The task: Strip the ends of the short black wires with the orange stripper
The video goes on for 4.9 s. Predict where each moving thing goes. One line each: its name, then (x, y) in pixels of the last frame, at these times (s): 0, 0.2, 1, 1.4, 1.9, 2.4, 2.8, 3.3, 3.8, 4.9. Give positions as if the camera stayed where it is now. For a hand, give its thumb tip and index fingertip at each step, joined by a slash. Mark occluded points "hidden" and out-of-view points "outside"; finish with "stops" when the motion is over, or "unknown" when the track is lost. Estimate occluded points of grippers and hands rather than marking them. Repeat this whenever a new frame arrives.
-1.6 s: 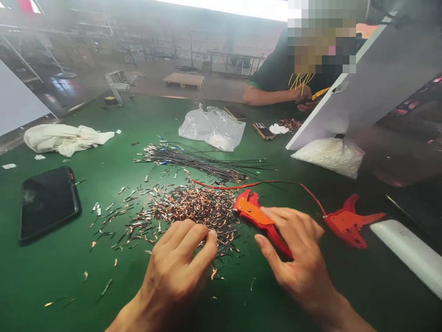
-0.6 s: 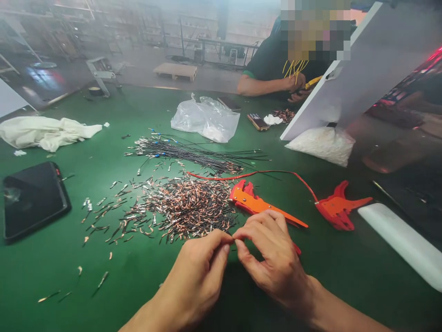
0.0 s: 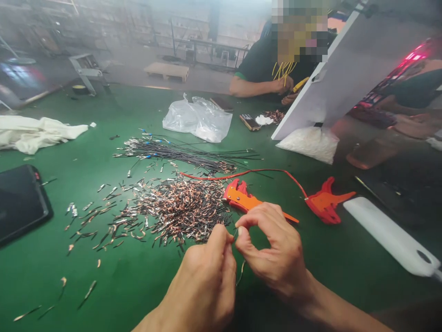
orange wire stripper: (251, 204) (251, 204) (263, 189) (248, 216) (247, 233) (247, 231) (245, 233) (244, 236) (242, 239) (240, 240)
short black wire: (234, 233) (238, 229) (210, 218) (195, 211) (197, 217) (201, 218) (198, 220) hidden hidden (190, 229)
left hand: (226, 249)/(239, 262) (230, 247)/(240, 260) (199, 225)/(208, 225) (179, 221)/(187, 216) (180, 224)/(191, 220) (183, 232)/(197, 220) (167, 237)/(193, 222) (183, 240)/(197, 237) (184, 236)/(190, 253) (184, 232)/(182, 258)
right hand: (247, 224)/(241, 234) (249, 222)/(245, 230) (272, 207)/(263, 210) (268, 248)/(239, 247) (261, 236)/(233, 260) (261, 238)/(233, 259) (258, 240)/(236, 259) (257, 243)/(231, 264) (259, 245)/(238, 276) (260, 250)/(233, 270)

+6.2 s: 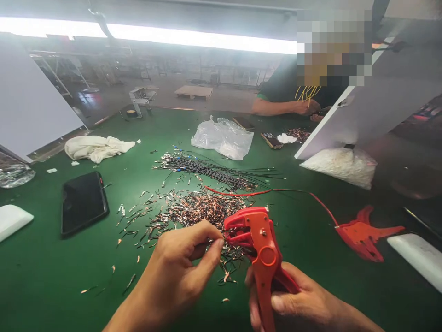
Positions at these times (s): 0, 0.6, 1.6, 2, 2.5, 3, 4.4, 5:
orange wire stripper: (267, 255) (276, 235) (271, 250) (271, 256) (272, 257) (269, 262) (273, 269) (274, 267)
short black wire: (227, 239) hidden (227, 231) (227, 230) (228, 231) (227, 235) (223, 239) (224, 240)
left hand: (218, 241)/(220, 256) (262, 284)/(256, 261) (211, 232)/(219, 240) (209, 228)/(217, 232) (209, 233)/(221, 235) (210, 239)/(221, 250) (212, 237)/(214, 254) (215, 235)/(211, 254)
right hand: (274, 307)/(250, 287) (273, 290)/(256, 249) (271, 302)/(251, 271) (264, 304)/(251, 283) (281, 316)/(254, 284) (267, 317)/(250, 293) outside/(272, 320) (284, 320)/(272, 321)

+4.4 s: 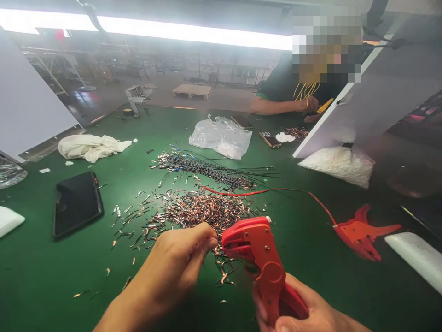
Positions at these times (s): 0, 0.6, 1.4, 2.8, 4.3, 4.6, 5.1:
orange wire stripper: (271, 271) (271, 268) (267, 260) (275, 269) (280, 247) (270, 257) (271, 254)
short black wire: (220, 240) (221, 241) (225, 234) (234, 238) hidden hidden hidden
left hand: (208, 239)/(211, 256) (212, 236)/(208, 256) (213, 234)/(217, 246) (214, 250)/(228, 247) (223, 227)/(227, 222) (225, 226)/(228, 228) (204, 234)/(213, 233)
right hand: outside/(270, 324) (282, 324)/(270, 324) outside/(255, 307) outside/(259, 320) (291, 307)/(261, 275) (284, 308)/(255, 283) (294, 312)/(256, 288)

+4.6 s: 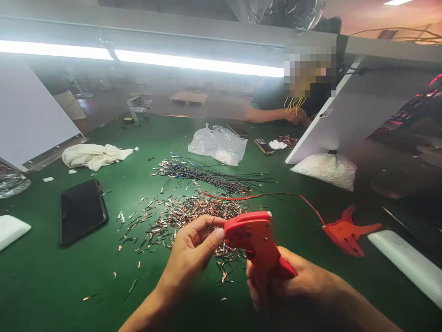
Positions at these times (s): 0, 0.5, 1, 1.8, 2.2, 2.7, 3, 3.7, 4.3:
orange wire stripper: (265, 254) (266, 251) (266, 253) (264, 253) (264, 259) (265, 261) (265, 264) (262, 260) (260, 264)
left hand: (226, 226)/(228, 229) (207, 235)/(215, 233) (206, 234)/(212, 239) (201, 241)/(215, 241) (199, 243)/(217, 243) (201, 244)/(220, 251) (204, 242)/(220, 255) (201, 239)/(212, 250) (204, 238)/(212, 251)
right hand: (277, 296)/(253, 277) (286, 300)/(254, 282) (285, 301)/(255, 283) (283, 302)/(255, 287) (284, 309)/(259, 292) (288, 312)/(258, 290) (286, 316)/(259, 294) (276, 303)/(259, 303) (270, 306)/(264, 313)

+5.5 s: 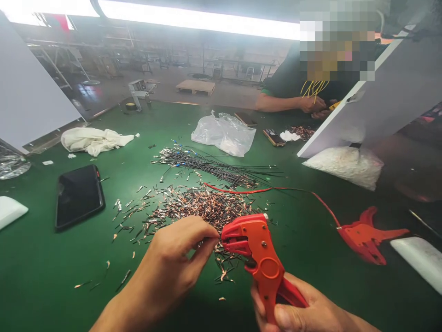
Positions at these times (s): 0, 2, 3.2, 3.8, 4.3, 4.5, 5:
orange wire stripper: (268, 267) (270, 275) (272, 267) (273, 263) (275, 219) stops
short black wire: (221, 238) (223, 244) (225, 237) (222, 227) (233, 239) (238, 244) (251, 256)
left hand: (211, 236)/(220, 245) (209, 240)/(216, 250) (214, 241)/(215, 257) (207, 232)/(215, 235) (209, 230)/(219, 229) (220, 241)/(228, 246) (239, 260)/(247, 255)
right hand: (281, 325)/(264, 315) (270, 331)/(268, 326) (278, 319)/(269, 322) (294, 327)/(259, 307) (276, 236)/(289, 227) (271, 236)/(287, 219) (265, 255)/(258, 263)

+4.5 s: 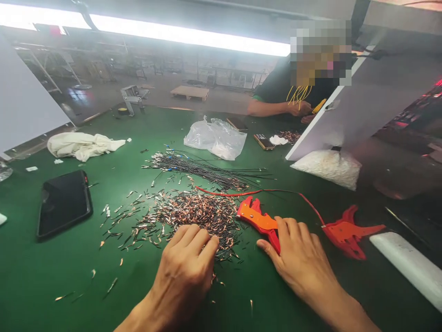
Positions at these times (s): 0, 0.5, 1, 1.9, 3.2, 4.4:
orange wire stripper: (263, 221) (264, 222) (264, 222) (264, 222) (264, 222) (287, 211)
short black wire: (226, 245) (239, 257) (248, 260) hidden (245, 250) hidden
left hand: (209, 243)/(217, 248) (227, 261)/(235, 256) (226, 271)/(237, 291) (221, 254)/(233, 253) (232, 260)/(243, 260) (214, 250)/(227, 259)
right hand: (260, 236)/(275, 220) (252, 254)/(246, 263) (257, 247)/(255, 258) (259, 252)/(245, 233) (259, 251)/(253, 258) (295, 233)/(284, 239)

